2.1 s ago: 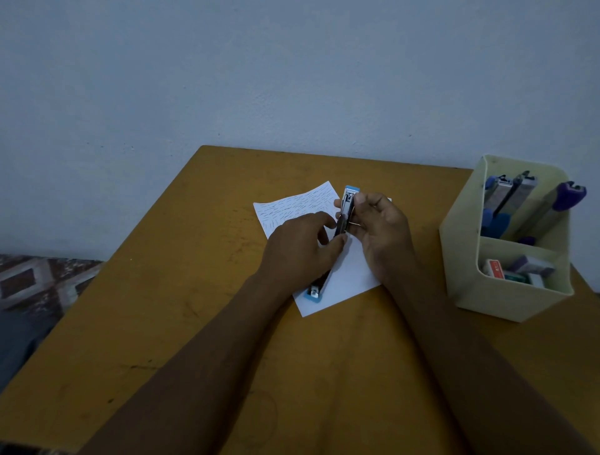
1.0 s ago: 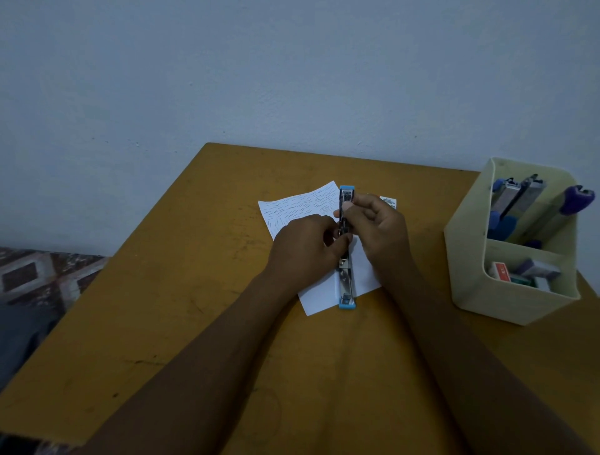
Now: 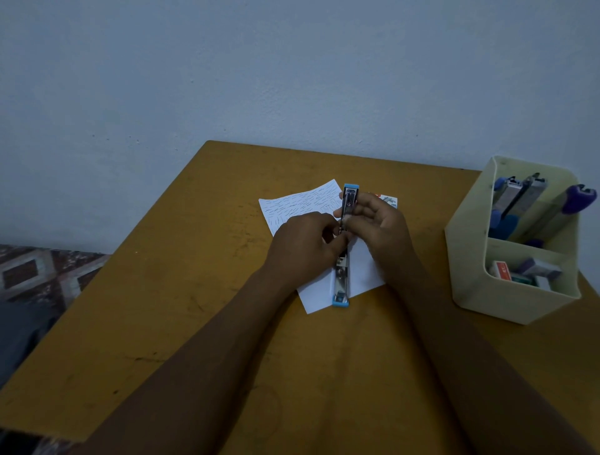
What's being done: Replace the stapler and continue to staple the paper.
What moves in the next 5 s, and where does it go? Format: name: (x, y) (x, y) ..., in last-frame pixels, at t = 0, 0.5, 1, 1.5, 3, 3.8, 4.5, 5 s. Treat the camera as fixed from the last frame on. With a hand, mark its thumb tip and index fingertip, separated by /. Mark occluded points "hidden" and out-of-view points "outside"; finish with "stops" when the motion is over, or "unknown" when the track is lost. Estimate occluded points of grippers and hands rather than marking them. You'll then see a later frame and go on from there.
blue and metal stapler: (344, 246) (344, 244) (342, 244) (340, 244) (329, 266) stops
short piece of staples: hidden hidden hidden hidden (333, 209) (402, 211) outside outside
left hand: (347, 231)/(338, 232) (355, 243)/(345, 227) (353, 241)/(352, 223) (347, 242)/(342, 242) (321, 212)/(331, 204) (388, 205)/(394, 212) outside outside
right hand: (346, 218)/(340, 197) (355, 200)/(347, 200) (353, 201)/(347, 199) (348, 202)/(343, 201) (362, 234)/(365, 228) (441, 247)/(437, 245) outside outside

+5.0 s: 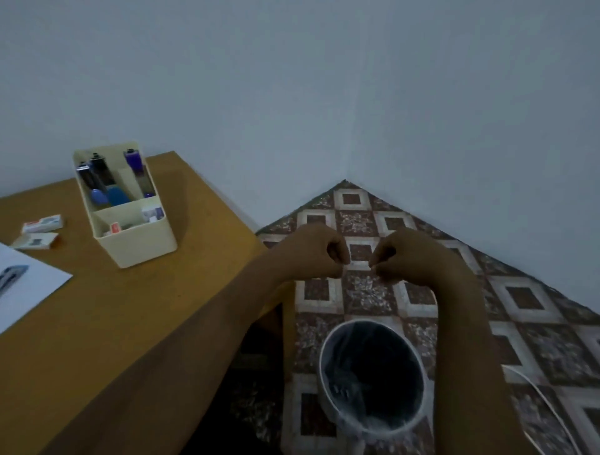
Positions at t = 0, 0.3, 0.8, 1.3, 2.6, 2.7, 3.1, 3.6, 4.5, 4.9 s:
open white staple box tray: (36, 241) (36, 241) (36, 241) (36, 241) outside outside outside outside outside outside
short piece of staples: (293, 307) (361, 356) hidden hidden hidden hidden hidden hidden hidden hidden
left hand: (341, 268)/(348, 261) (359, 297)/(366, 293) (210, 226)/(220, 226) outside outside outside outside outside outside outside
right hand: (376, 267)/(372, 270) (387, 284)/(387, 290) (243, 236)/(244, 240) (13, 239)/(3, 251) outside outside outside (9, 238)/(18, 238) (5, 245)/(14, 243) (14, 242)/(28, 244)

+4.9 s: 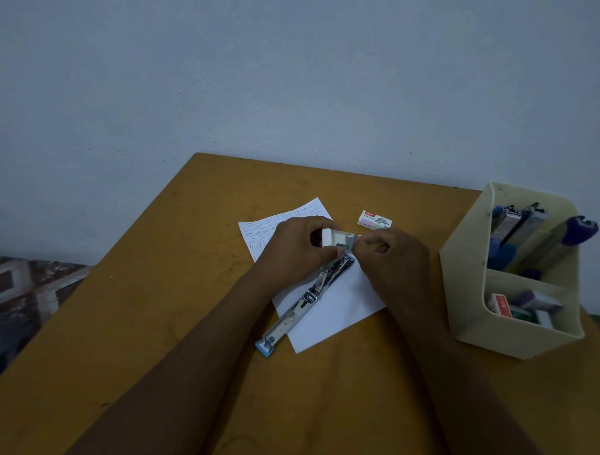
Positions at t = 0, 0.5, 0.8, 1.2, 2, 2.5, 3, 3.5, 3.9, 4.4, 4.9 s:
blue and metal stapler: (307, 300) (307, 300) (307, 300) (307, 300) (307, 300) (305, 299) (295, 288) (296, 287) (318, 263) stops
open white staple box tray: (339, 239) (345, 238) (354, 232) (362, 242) (351, 241) stops
long strip of staples: hidden (381, 225) (365, 232) (374, 224) (359, 230) (345, 246) (337, 252) (339, 248) (341, 244) (334, 254) (337, 251)
left hand: (340, 249)/(340, 229) (348, 244)/(345, 226) (357, 242)/(353, 228) (360, 247)/(356, 215) (314, 279)/(326, 268) (334, 283)/(319, 275) (320, 265)/(319, 260) (323, 261)/(309, 261) (312, 253)/(306, 252) (315, 260)/(313, 255) (316, 261)/(314, 254)
right hand: (364, 235)/(364, 238) (379, 229)/(385, 222) (376, 231)/(369, 221) (381, 229)/(376, 218) (366, 228)/(360, 224) (352, 242)/(345, 234) (342, 248)/(336, 239) (347, 245)/(339, 236) (346, 245)/(339, 233) (342, 252)/(330, 244) (343, 253)/(333, 243)

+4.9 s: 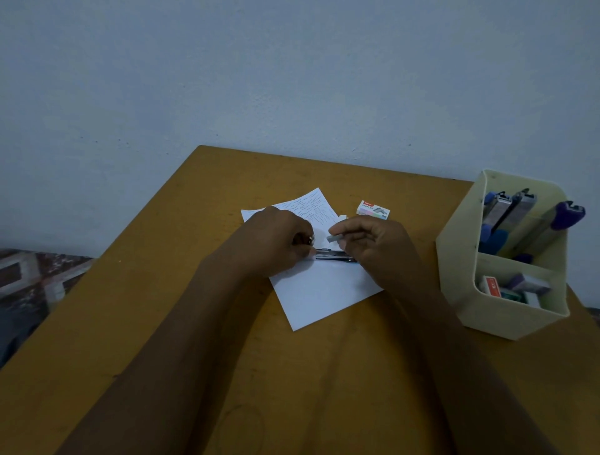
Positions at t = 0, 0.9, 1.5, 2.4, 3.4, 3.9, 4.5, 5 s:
blue and metal stapler: (318, 254) (315, 254) (315, 254) (318, 253) (318, 253) (325, 253) (319, 250) (318, 236)
long strip of staples: (336, 237) (327, 250) (326, 253) hidden hidden hidden hidden hidden
left hand: (315, 247)/(314, 241) (315, 248)/(314, 241) (314, 247)/(314, 241) (310, 249)/(314, 236) (317, 246)/(318, 236) (321, 247)/(328, 245) (313, 253)/(322, 242) (310, 243)/(304, 227)
right hand: (341, 239)/(331, 229) (328, 251)/(326, 237) (327, 257)/(324, 244) (340, 257)/(339, 240) (341, 253)/(340, 243) (339, 253)/(338, 243) (344, 245)/(343, 241) (356, 219)/(360, 219)

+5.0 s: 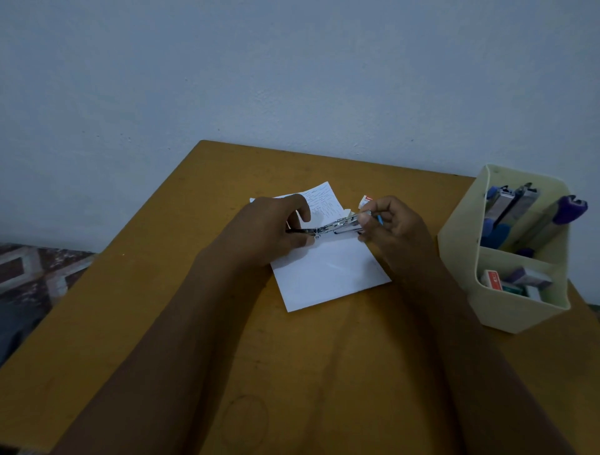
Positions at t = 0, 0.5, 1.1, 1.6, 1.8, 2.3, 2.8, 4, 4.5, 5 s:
blue and metal stapler: (321, 231) (329, 233) (334, 222) (312, 214) (299, 204) (277, 197) (268, 195) (283, 221) (288, 224) (288, 225)
white paper with pen marks: (319, 248) (319, 248) (319, 248) (319, 248) (319, 248) (317, 253) (341, 210) (346, 208) (340, 210) (339, 212)
left hand: (312, 237)/(306, 221) (321, 237)/(310, 222) (334, 224)/(331, 203) (323, 223)/(320, 220) (306, 218)/(296, 215) (286, 210)/(270, 209) (274, 206)/(267, 204) (298, 225)/(285, 211) (301, 226)/(307, 211) (298, 229)/(302, 216)
right hand: (359, 213)/(362, 213) (364, 208)/(367, 210) (347, 212)/(350, 213) (352, 215)/(349, 227) (342, 235)/(360, 226) (333, 237)/(353, 237) (372, 207)/(370, 202) (376, 213)/(370, 200) stops

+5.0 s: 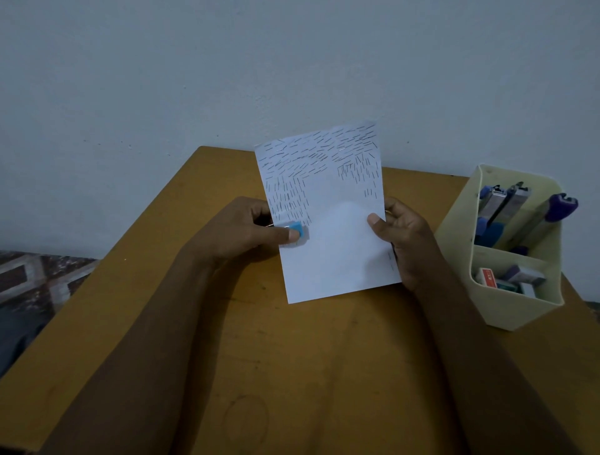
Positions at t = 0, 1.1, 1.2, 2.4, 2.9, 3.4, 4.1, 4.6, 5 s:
left hand: (296, 231)/(300, 219) (297, 236)/(302, 227) (297, 233)/(305, 225) (304, 241)/(306, 232) (298, 232)/(301, 228) (303, 231)/(299, 231) (304, 230)/(301, 235) (305, 234)/(303, 233) (296, 231)/(286, 237)

